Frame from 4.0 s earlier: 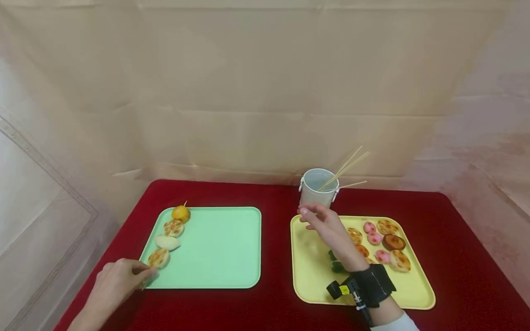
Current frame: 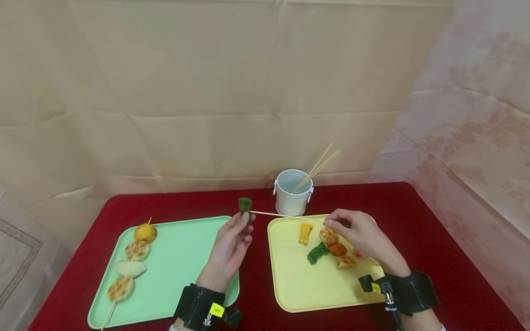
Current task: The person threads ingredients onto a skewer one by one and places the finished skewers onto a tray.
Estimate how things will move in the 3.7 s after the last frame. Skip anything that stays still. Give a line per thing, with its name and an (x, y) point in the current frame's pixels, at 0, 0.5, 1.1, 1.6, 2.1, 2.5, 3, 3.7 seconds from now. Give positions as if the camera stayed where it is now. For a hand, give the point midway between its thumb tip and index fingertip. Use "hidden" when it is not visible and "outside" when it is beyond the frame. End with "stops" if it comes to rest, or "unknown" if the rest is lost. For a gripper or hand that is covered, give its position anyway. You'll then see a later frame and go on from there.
bamboo skewer: (287, 217) (281, 219) (276, 202) (258, 194) (293, 209) (298, 208) (294, 210) (281, 204)
green pepper piece: (245, 208) (250, 204) (276, 202) (260, 202) (281, 224) (281, 227) (275, 233) (264, 226)
left hand: (249, 212) (253, 211) (277, 219) (271, 221) (279, 239) (277, 239) (275, 241) (264, 235)
right hand: (325, 225) (318, 236) (286, 230) (280, 221) (286, 219) (286, 222) (286, 222) (311, 242)

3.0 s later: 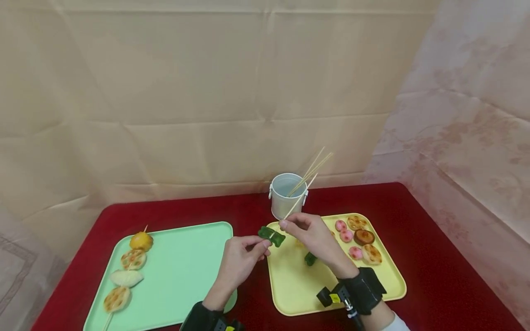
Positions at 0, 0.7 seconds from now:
bamboo skewer: (290, 212) (276, 207)
green pepper piece: (272, 236) (260, 229)
left hand: (271, 244) (261, 238)
right hand: (282, 225) (308, 243)

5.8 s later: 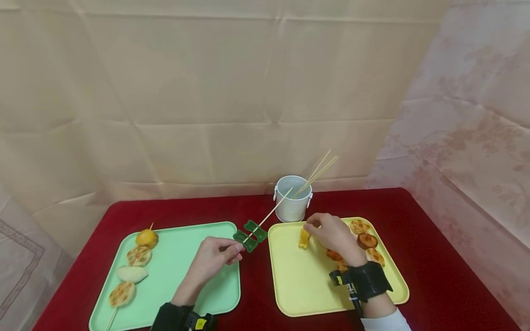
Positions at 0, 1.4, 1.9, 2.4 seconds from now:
bamboo skewer: (265, 220) (267, 219) (265, 220) (273, 230)
green pepper piece: (256, 231) (256, 233) (253, 233) (259, 243)
yellow pepper piece: (305, 238) (300, 226) (305, 208) (306, 202)
right hand: (306, 226) (305, 216) (311, 203) (315, 200)

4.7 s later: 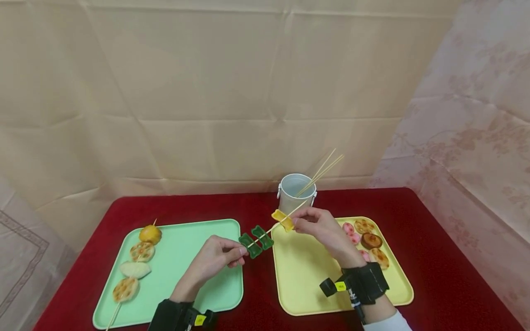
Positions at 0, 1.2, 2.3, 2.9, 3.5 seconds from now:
bamboo skewer: (273, 227) (263, 221) (174, 254) (160, 266) (168, 240)
green pepper piece: (250, 246) (241, 241) (167, 268) (158, 276) (168, 279)
green pepper piece: (263, 237) (253, 231) (174, 255) (162, 263) hidden
yellow pepper piece: (282, 220) (262, 222) (180, 243) (165, 251) hidden
left hand: (248, 254) (239, 248) (168, 277) (159, 289) (174, 256)

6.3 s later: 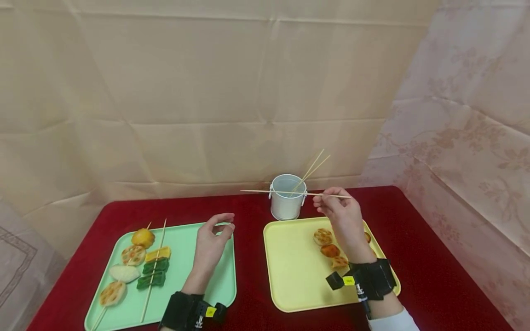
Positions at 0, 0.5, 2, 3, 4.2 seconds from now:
bamboo skewer: hidden (257, 207) (237, 206) (247, 212) (245, 215)
triangular browned food piece: (340, 263) (340, 263) (340, 263) (340, 263) (316, 230)

